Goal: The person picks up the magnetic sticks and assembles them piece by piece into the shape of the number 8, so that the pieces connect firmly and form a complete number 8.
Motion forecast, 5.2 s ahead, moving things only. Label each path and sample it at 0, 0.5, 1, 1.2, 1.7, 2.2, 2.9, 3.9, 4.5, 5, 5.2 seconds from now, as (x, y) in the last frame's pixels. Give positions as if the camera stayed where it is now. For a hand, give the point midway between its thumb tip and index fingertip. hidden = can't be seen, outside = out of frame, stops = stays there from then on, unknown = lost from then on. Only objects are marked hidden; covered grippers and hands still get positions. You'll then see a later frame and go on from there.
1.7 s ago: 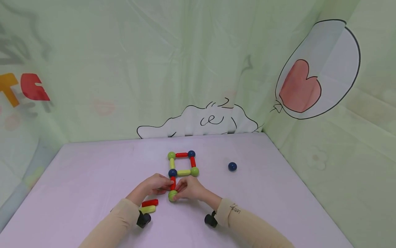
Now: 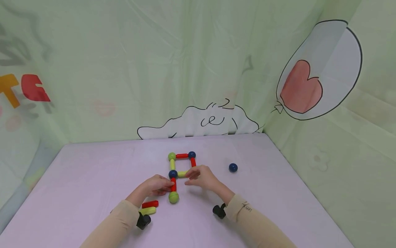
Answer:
red magnetic stick: (150, 205) (150, 205) (150, 205) (150, 205) (150, 205) (150, 205) (151, 202) (174, 191) (186, 193) stops
left hand: (182, 184) (182, 184) (182, 184) (182, 185) (178, 188) (161, 201) (159, 203) (181, 193) (194, 194) (194, 196) (193, 198)
right hand: (195, 179) (203, 170) stops

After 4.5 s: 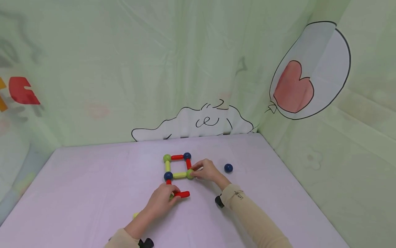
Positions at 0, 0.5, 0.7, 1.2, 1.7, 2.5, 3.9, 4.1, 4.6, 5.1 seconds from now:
yellow magnetic stick: (136, 215) (136, 215) (136, 215) (136, 215) (136, 215) (136, 215) (152, 204) (158, 196) (181, 182) (190, 183)
left hand: (190, 195) (189, 198) (189, 199) (190, 198) (190, 197) (171, 199) (162, 205) (169, 197) (190, 183) (198, 182)

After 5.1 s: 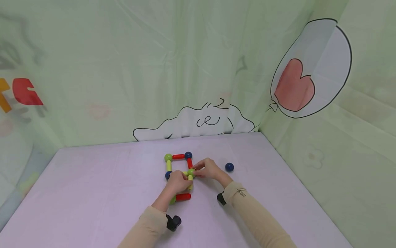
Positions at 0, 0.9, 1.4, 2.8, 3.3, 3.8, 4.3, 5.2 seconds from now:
left hand: (199, 182) (203, 181) (194, 182) (185, 197) stops
right hand: (202, 171) (202, 171) (202, 171) (202, 171) (203, 169) (216, 164) (231, 159) (236, 166)

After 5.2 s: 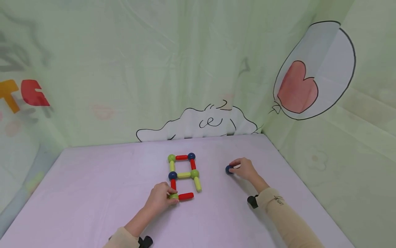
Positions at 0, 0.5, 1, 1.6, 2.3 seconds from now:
dark blue magnetic ball: (230, 169) (224, 176) (213, 188) (202, 195) (199, 196)
right hand: (239, 168) (233, 174) (223, 186) (212, 193) (208, 194)

